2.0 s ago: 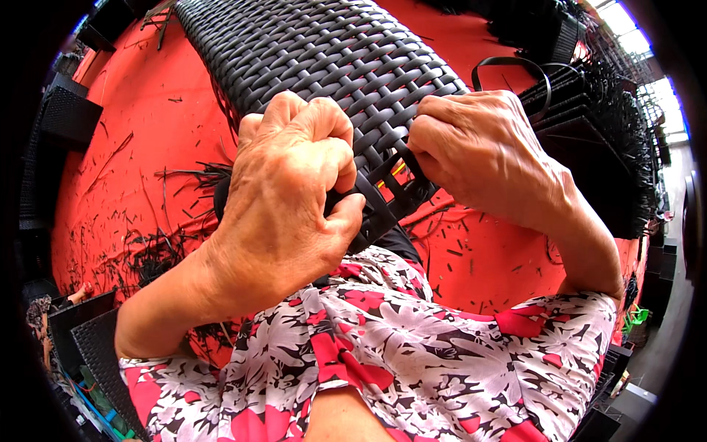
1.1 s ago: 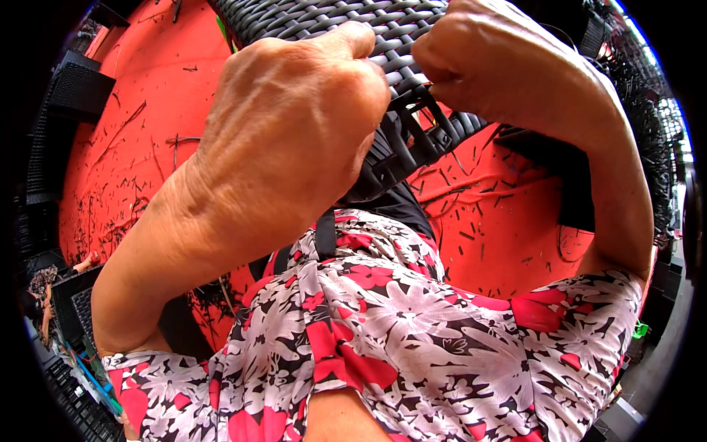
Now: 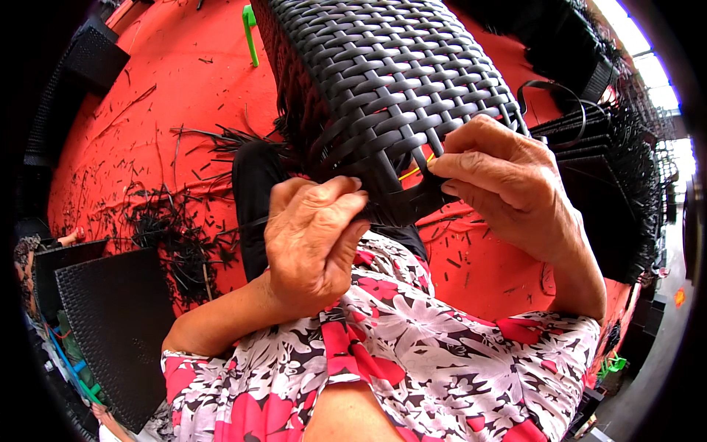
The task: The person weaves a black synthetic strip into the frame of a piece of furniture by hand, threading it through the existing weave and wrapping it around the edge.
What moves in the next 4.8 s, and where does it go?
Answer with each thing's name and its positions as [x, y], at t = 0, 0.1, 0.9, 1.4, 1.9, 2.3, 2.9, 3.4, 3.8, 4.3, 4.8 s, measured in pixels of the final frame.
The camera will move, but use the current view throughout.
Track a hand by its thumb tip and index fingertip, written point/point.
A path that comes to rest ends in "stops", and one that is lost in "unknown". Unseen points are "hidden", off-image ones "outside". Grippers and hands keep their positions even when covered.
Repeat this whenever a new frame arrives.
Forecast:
black woven furniture frame: [381, 83] [375, 77] [373, 81] [397, 58] [399, 61] [358, 0] [516, 66] [457, 34] [473, 66] [473, 66] [479, 8]
long black synthetic strip: [409, 188] [408, 190] [394, 181] [395, 166] [445, 137] [490, 104] [574, 57] [593, 68] [614, 101] [599, 70] [617, 140]
left hand: [363, 222]/[361, 193] [370, 214]/[363, 186] [366, 192]/[355, 201] [373, 174]/[367, 172] [350, 202]/[350, 194] [516, 85]/[513, 76] unknown
right hand: [455, 185]/[442, 165] [454, 185]/[443, 164] [433, 177]/[436, 173] [433, 178]/[438, 167] [531, 122]/[513, 87] [513, 122]/[512, 111] [602, 105]/[613, 100] [545, 75]/[559, 109] [650, 108]/[635, 106] [596, 73]/[576, 76] unknown

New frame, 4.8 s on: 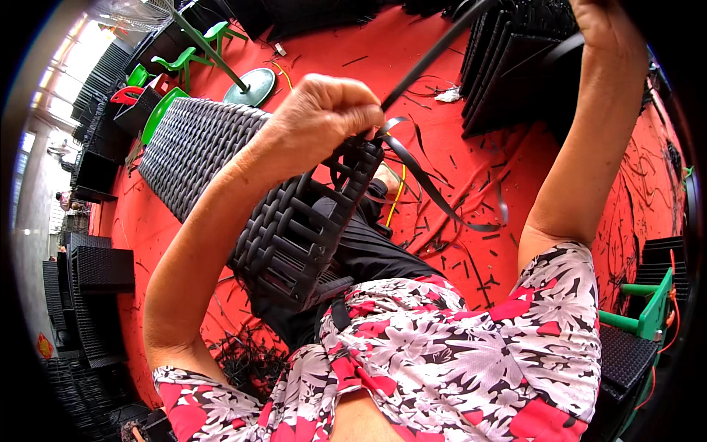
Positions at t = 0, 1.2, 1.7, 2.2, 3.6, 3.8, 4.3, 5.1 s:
black woven furniture frame: [226, 160] [242, 176] [236, 154] [227, 144] [239, 171] stops
long black synthetic strip: [431, 55] [456, 239] [390, 116] [390, 123] [308, 125] [317, 127] [309, 134] [312, 145]
left hand: [383, 114]/[380, 126] [371, 365]/[378, 326] [360, 160]/[349, 161] [352, 188]/[337, 175] [210, 249]/[236, 264] [217, 239]/[237, 259] [235, 245]/[247, 256] [230, 244]/[242, 238]

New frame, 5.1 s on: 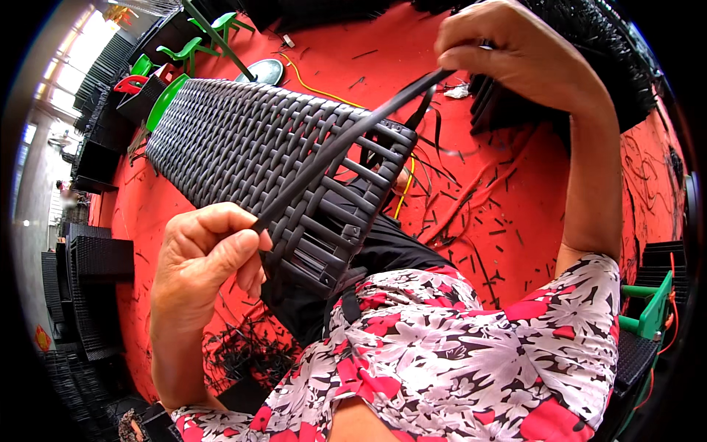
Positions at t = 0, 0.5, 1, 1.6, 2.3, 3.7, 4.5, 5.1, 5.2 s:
black woven furniture frame: [271, 160] [271, 160] [271, 160] [271, 160] [254, 116] [241, 123] [237, 121] [218, 139] [214, 143]
long black synthetic strip: [353, 133] [353, 187] [421, 104] [402, 141] [385, 120] [317, 121] [339, 87] [295, 113] [284, 116]
left hand: [257, 233]/[269, 227] [299, 218]/[309, 226] [362, 265]/[366, 246] [359, 334]/[356, 317] [392, 164]/[374, 134] [339, 224]/[318, 188] [335, 232]/[330, 195] [352, 260]/[343, 223] [358, 267]/[339, 233]
right hand: [432, 77]/[435, 70] [382, 164]/[390, 139] [423, 240]/[417, 211] [409, 316]/[406, 293] [388, 340]/[383, 325] [383, 334]/[379, 313] [377, 156]/[345, 141] [325, 169]/[316, 170] [321, 200]/[310, 178]

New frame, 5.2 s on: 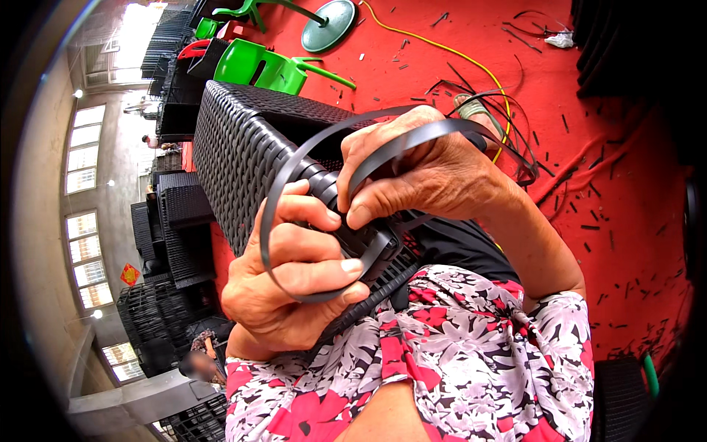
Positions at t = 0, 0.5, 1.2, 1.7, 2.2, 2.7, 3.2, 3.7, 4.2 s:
black woven furniture frame: [260, 160] [258, 172] [287, 172] [296, 162] [312, 163] [304, 156] [320, 170] [357, 176] [316, 166]
long black synthetic strip: [309, 146] [292, 170] [390, 167] [441, 164] [403, 276] [437, 173] [430, 190] [396, 225] [366, 248]
left hand: [373, 294]/[353, 274] [353, 294]/[340, 284] [400, 267]/[394, 250] [411, 236]/[412, 219] [392, 258]/[389, 237] [390, 214]/[392, 191] [415, 196]/[412, 187] [340, 240]/[346, 235] [348, 255]/[356, 240]
right hand: [351, 229]/[343, 203] [355, 230]/[359, 210] [416, 189]/[419, 179] [578, 221]/[561, 215] [441, 295]/[456, 231] [465, 164]/[460, 152] [451, 184]/[457, 177] [465, 184]/[461, 165] [388, 257]/[368, 230]

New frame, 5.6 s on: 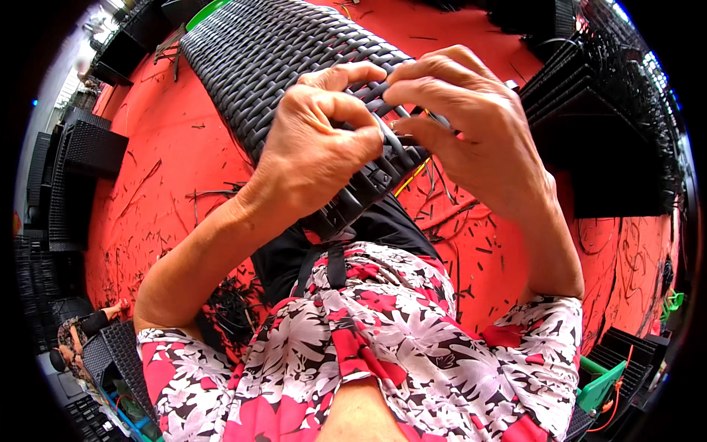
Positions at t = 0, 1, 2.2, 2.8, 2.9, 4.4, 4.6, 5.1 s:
black woven furniture frame: [298, 77] [316, 82] [297, 106] [297, 126] [295, 128] [286, 165] [294, 158] [303, 168]
long black synthetic strip: [389, 130] [358, 170] [353, 195] [334, 208] [335, 205] [354, 202] [362, 197] [359, 237]
left hand: [377, 132]/[383, 129] [352, 183]/[349, 171] [330, 201]/[333, 186] [327, 215]/[308, 218] [338, 214]/[318, 213] [358, 208]/[388, 186] [365, 200]/[373, 203] [350, 243]/[360, 243]
right hand: [406, 122]/[396, 94] [369, 167]/[367, 155] [384, 186]/[369, 178] [354, 202]/[343, 184] [353, 200]/[338, 185] [386, 226]/[368, 224] [384, 221]/[367, 209] [386, 233]/[352, 216]

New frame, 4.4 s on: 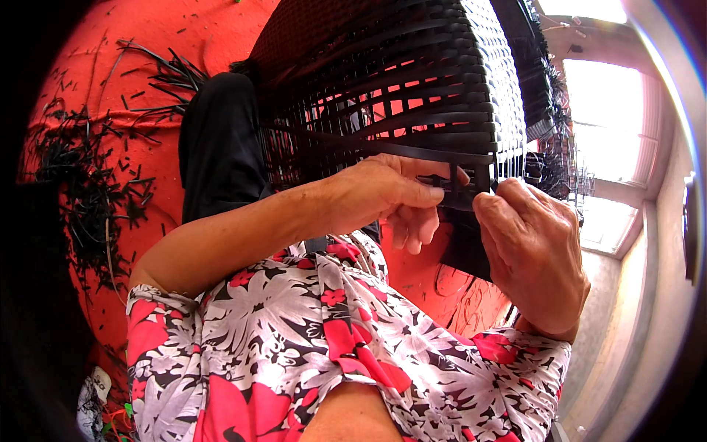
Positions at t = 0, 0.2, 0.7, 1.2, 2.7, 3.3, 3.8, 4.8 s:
black woven furniture frame: [398, 88] [398, 88] [381, 101] [373, 98] [401, 100] [433, 68] [455, 81] [413, 91]
long black synthetic strip: [442, 182] [457, 184] [403, 212] [412, 187] [258, 230] [347, 147] [356, 141] [349, 160]
left hand: [443, 189]/[458, 185] [443, 185]/[441, 190] [389, 213]/[393, 218] [405, 190]/[419, 169] [97, 278]/[92, 276] [334, 179]/[352, 153] [357, 184]/[373, 157] [317, 200]/[308, 200]
right hand: [488, 227]/[496, 222] [485, 222]/[492, 208] [433, 222]/[419, 190] [439, 224]/[441, 210] [454, 195]/[483, 182] [525, 205]/[533, 202] [527, 172]/[522, 180] [548, 173]/[546, 152]

